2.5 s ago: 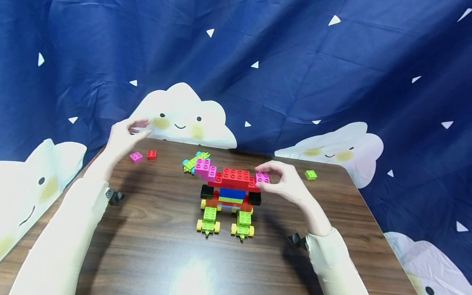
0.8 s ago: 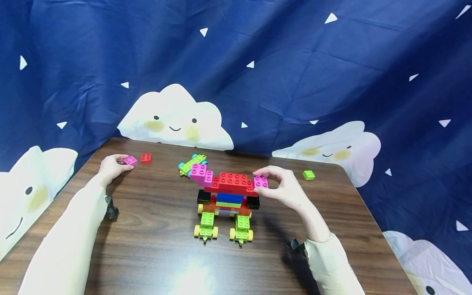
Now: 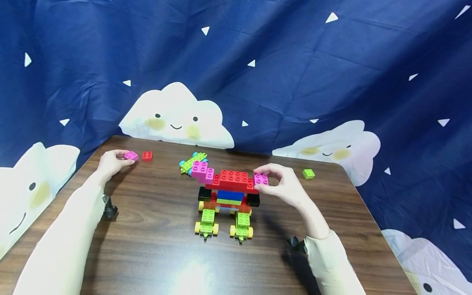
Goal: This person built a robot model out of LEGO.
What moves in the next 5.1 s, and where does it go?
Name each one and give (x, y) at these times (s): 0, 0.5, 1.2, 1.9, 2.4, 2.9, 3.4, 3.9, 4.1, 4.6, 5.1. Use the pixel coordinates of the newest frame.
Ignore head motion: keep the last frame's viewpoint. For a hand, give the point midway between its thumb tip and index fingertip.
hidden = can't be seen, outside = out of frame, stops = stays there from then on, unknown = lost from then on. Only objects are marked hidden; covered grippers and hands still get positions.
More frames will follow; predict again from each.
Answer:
pink square LEGO brick: (131, 156) (145, 141) (187, 130) (240, 153) (259, 165) (263, 167) (268, 168) (272, 171) stops
left hand: (138, 157) (152, 141) (195, 130) (246, 153) (265, 165) (267, 167) (270, 168) (269, 173) (267, 177) stops
right hand: (260, 179) (260, 179) (261, 178) (265, 169) (267, 165) (271, 167) (275, 168) (277, 172) stops

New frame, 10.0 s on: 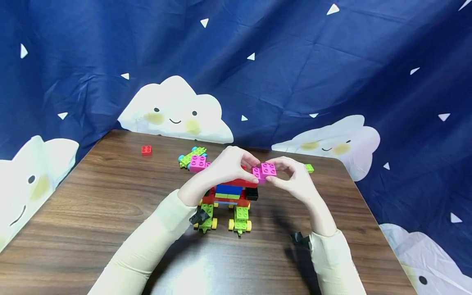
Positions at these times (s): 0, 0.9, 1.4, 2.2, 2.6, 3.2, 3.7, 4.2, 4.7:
left hand: (264, 171) (261, 163) (237, 144) (187, 124) (169, 132) (152, 140) (151, 147) stops
right hand: (272, 171) (272, 170) (268, 166) (251, 164) (249, 168) (247, 172) stops

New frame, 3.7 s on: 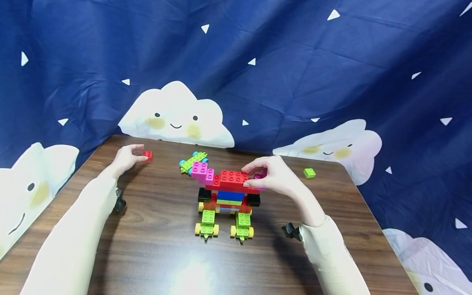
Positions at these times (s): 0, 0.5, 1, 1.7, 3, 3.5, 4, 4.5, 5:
red square LEGO brick: (147, 155) (147, 155) (147, 155) (151, 153) (207, 139) (231, 158) (238, 164) stops
left hand: (151, 152) (152, 153) (151, 155) (155, 152) (211, 134) (234, 153) (241, 161) stops
right hand: (249, 177) (249, 177) (249, 177) (249, 177) (250, 175) (252, 164) stops

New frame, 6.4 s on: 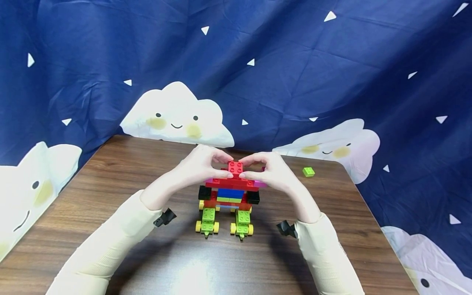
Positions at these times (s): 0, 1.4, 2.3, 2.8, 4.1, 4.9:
right hand: (245, 169) (245, 171) (245, 171) (244, 172) (246, 171) (304, 142)

